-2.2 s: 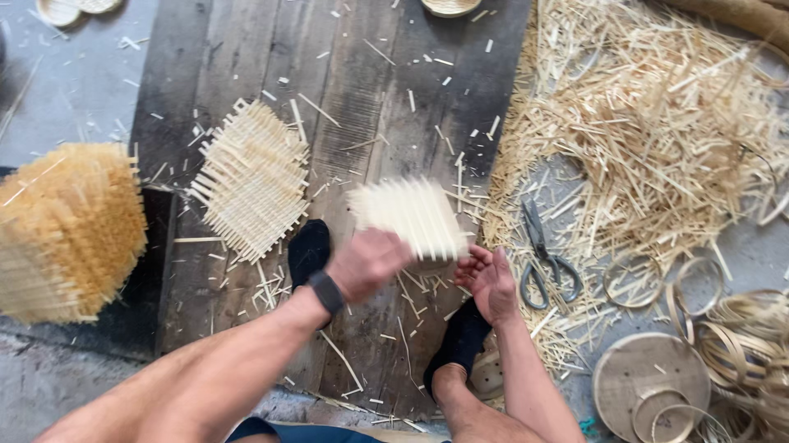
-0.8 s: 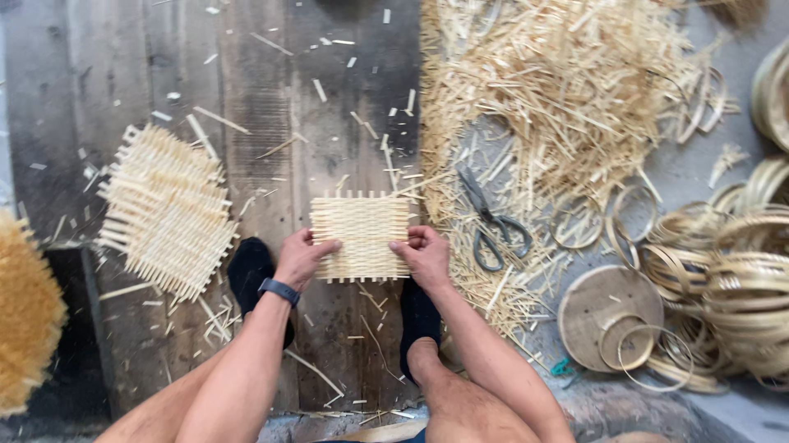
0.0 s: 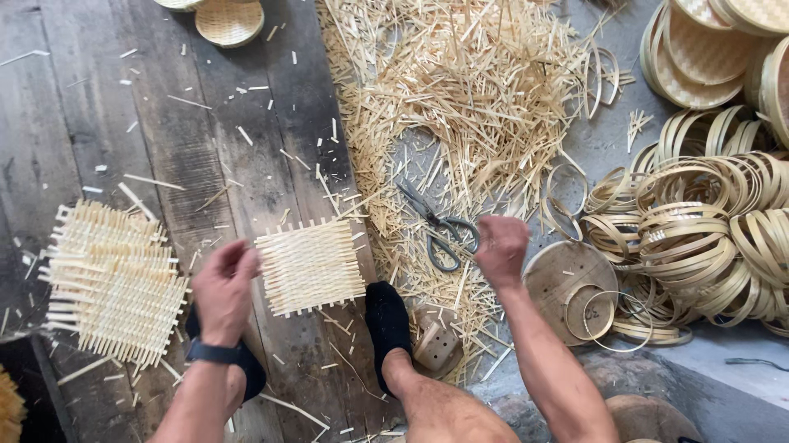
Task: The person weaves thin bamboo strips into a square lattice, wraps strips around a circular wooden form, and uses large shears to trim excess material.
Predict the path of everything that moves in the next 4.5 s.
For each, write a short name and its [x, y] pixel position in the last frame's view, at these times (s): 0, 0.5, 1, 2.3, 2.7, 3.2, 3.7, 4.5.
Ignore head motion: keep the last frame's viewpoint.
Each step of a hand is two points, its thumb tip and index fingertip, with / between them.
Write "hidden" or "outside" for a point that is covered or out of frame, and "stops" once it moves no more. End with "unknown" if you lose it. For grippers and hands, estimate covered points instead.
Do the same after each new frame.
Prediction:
thin bamboo hoop: [496, 221] [343, 335] [340, 423] [300, 347] [301, 329] [327, 265] [325, 253] [329, 254]
left hand: [255, 253]/[249, 241] [320, 284]/[332, 268] [264, 313]/[281, 374] [255, 304]/[273, 324] [255, 287]/[264, 310] [297, 266]/[292, 257] [299, 254]/[294, 250] [302, 248]/[296, 246]
right hand: [482, 222]/[478, 222] [352, 315]/[353, 280] [300, 366]/[292, 363] [324, 287]/[351, 317] [334, 281]/[340, 305] [356, 255]/[360, 247] [355, 243]/[361, 237] [359, 246]/[365, 240]

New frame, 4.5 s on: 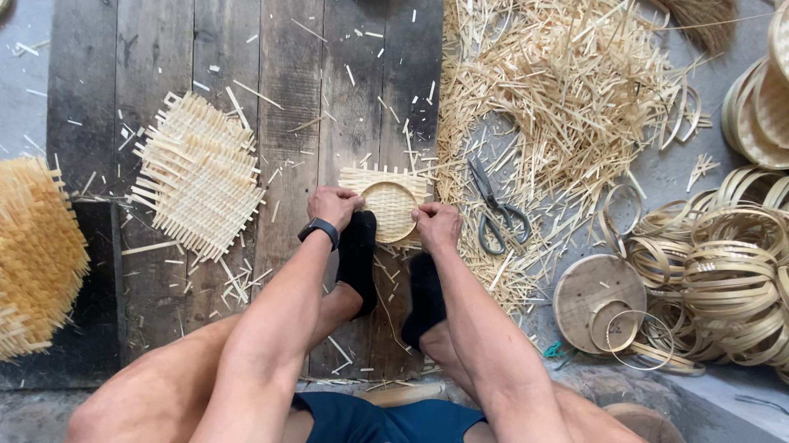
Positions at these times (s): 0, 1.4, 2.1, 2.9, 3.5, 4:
square woven bamboo mat: [387, 207] [399, 213] [399, 213] [372, 199] [374, 173] [390, 172]
thin bamboo hoop: [387, 212] [399, 218] [397, 217] [390, 204] [383, 192] [388, 198]
round wooden form with block handle: hidden hidden hidden [365, 187] [385, 191] [390, 198]
large metal shears: [493, 209] [493, 209] [493, 209] [493, 209] [485, 218] [475, 223]
left hand: [360, 199]/[354, 196] [403, 186]/[397, 188] [398, 177]/[400, 188] [356, 216]/[368, 207] [390, 206]/[393, 176] [401, 217]/[395, 188]
right hand: [416, 212]/[422, 208] [419, 200]/[422, 206] [423, 215]/[423, 211] [557, 190]/[563, 186] [484, 253]/[498, 231] [470, 235]/[482, 227]

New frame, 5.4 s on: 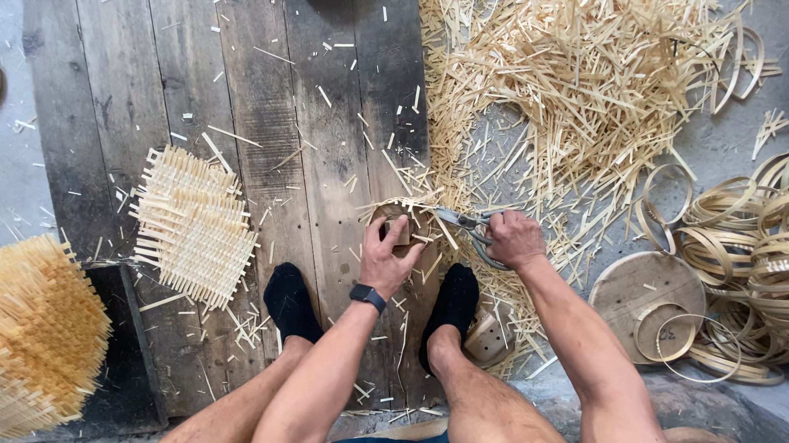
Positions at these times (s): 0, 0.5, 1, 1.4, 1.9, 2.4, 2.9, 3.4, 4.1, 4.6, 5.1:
square woven bamboo mat: [402, 209] [399, 214] [403, 215] [402, 216] [401, 214] [400, 213] [400, 214] [407, 233] [415, 255] [411, 259] [403, 251]
thin bamboo hoop: [396, 228] [397, 231] [402, 233] [403, 234] [402, 232] [400, 230] [401, 231] [409, 237] [417, 261] [411, 259] [403, 251]
round wooden form with block handle: [396, 229] [398, 230] [403, 235] [406, 234] [403, 232] [404, 231] [405, 234] [409, 238] [420, 262] [413, 255] [405, 247]
large metal shears: [473, 225] [472, 232] [469, 232] [470, 229] [472, 227] [473, 226] [470, 224] [508, 213] stops
left hand: [411, 245]/[404, 217] [403, 246]/[412, 225] [416, 247]/[399, 220] [409, 247]/[398, 218] [417, 245]/[406, 216] [412, 243]/[403, 214] [402, 252]/[416, 227] [421, 259]/[415, 228] [398, 244]/[393, 237] [385, 243]/[389, 246] [384, 252]/[390, 257]
right hand: [487, 224]/[499, 228] [483, 234]/[502, 230] [492, 233]/[497, 227] [489, 231]/[503, 232] [487, 228]/[501, 234] [491, 228]/[502, 229] [487, 224]/[503, 231] [516, 229]/[537, 226] [433, 245]/[441, 247] [439, 258]/[436, 259] [431, 249]/[435, 249]

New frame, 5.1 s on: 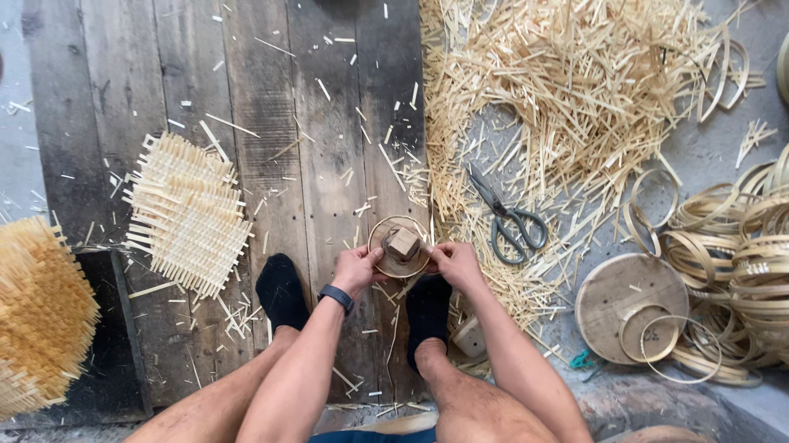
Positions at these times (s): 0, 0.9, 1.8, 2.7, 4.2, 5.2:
square woven bamboo mat: [399, 246] [351, 210] outside stops
square woven bamboo mat: [194, 231] [194, 231] [180, 229] [370, 230] [373, 239] [373, 239]
thin bamboo hoop: [399, 246] [351, 210] outside stops
thin bamboo hoop: [681, 349] [681, 349] [681, 349] [681, 349] [723, 367] outside
round wooden form with block handle: [401, 244] [416, 234] [371, 226] hidden hidden hidden
small bamboo ring: [650, 333] [650, 333] [650, 333] [650, 333] [661, 328] [628, 319]
left hand: [381, 248]/[385, 253] [327, 180]/[331, 180] [262, 235]/[212, 203] [386, 286]/[393, 250] [280, 213]/[268, 206] [514, 328]/[525, 301]
right hand: [426, 246]/[431, 247] [430, 228]/[426, 234] [390, 230]/[386, 237] [410, 229]/[413, 225] [627, 315]/[649, 312] [547, 292]/[533, 285]

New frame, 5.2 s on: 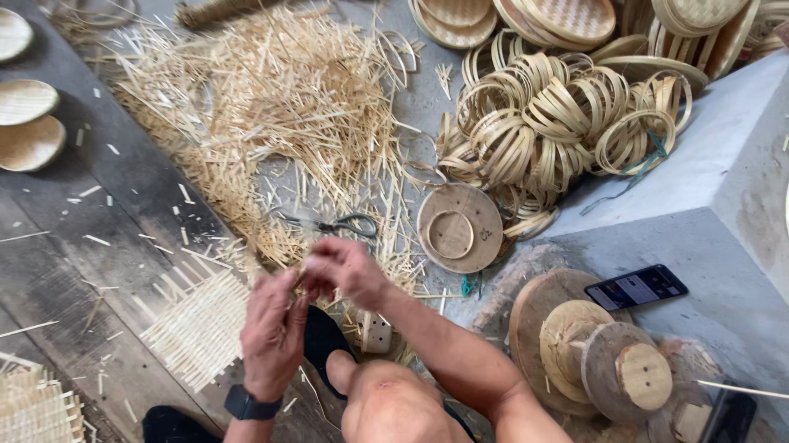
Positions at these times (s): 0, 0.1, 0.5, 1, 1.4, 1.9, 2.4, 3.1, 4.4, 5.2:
square woven bamboo mat: [203, 326] [203, 326] [203, 326] [203, 326] [203, 326] [203, 326] [203, 326] [203, 326] [203, 326] [242, 307]
thin bamboo hoop: [300, 281] [267, 306] [201, 433] outside outside outside [194, 339] [227, 324] [229, 315] [254, 308]
left hand: [295, 301]/[278, 277] [280, 300]/[271, 276] [181, 335]/[206, 344] [141, 347]/[185, 383] [74, 392]/[103, 390] [110, 354]/[129, 369] [207, 340]/[206, 340] [227, 331]/[219, 330] [215, 306]/[210, 300] [235, 284]/[236, 285]
right hand: [313, 263]/[309, 266] [281, 272]/[287, 272] [212, 345]/[221, 328] [168, 394]/[179, 377] [167, 317]/[177, 336] [172, 304]/[203, 322] [257, 299]/[263, 293] [267, 291]/[270, 288] [256, 309]/[267, 327] [276, 325]/[275, 336]

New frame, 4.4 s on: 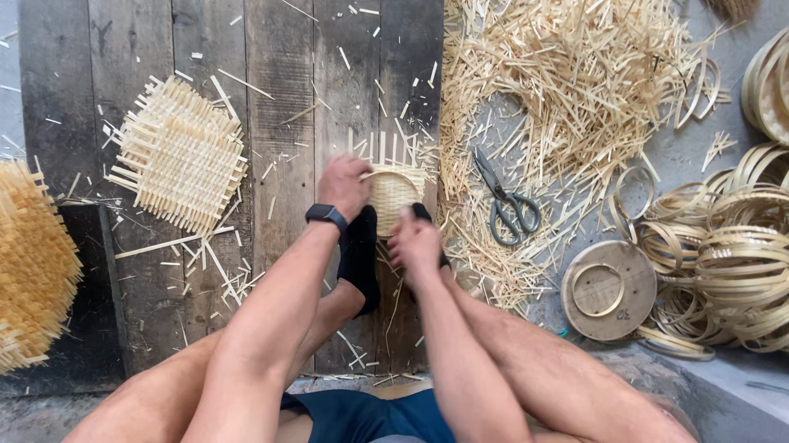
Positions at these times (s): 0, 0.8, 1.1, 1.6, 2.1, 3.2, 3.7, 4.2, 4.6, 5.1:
square woven bamboo mat: [392, 199] [399, 203] [400, 204] [394, 210] [375, 210] [395, 206] [378, 173] [388, 173] stops
thin bamboo hoop: [391, 204] [395, 208] [396, 208] [393, 213] [375, 211] [379, 194] [393, 193] [389, 196] stops
round wooden form with block handle: hidden hidden hidden hidden hidden [381, 194] [398, 191] [393, 194] stops
large metal shears: [503, 199] [503, 199] [503, 199] [503, 199] [503, 199] [492, 197] [487, 213] [454, 208] [451, 204] [450, 199]
left hand: [371, 179]/[371, 170] [399, 174]/[396, 174] [397, 175]/[395, 173] [392, 180]/[391, 180] [343, 179]/[339, 186] [370, 217]/[372, 209] [400, 205]/[401, 177] [400, 207]/[398, 182] [396, 207]/[402, 187] [405, 211]/[402, 190]
right hand: [402, 213]/[395, 234] [393, 233]/[383, 239] [391, 233]/[379, 244] [412, 187]/[416, 204] [551, 172]/[552, 192] [491, 234]/[511, 216] [483, 244]/[484, 227] [447, 227]/[475, 214] [469, 213]/[478, 210] [464, 209]/[477, 203]

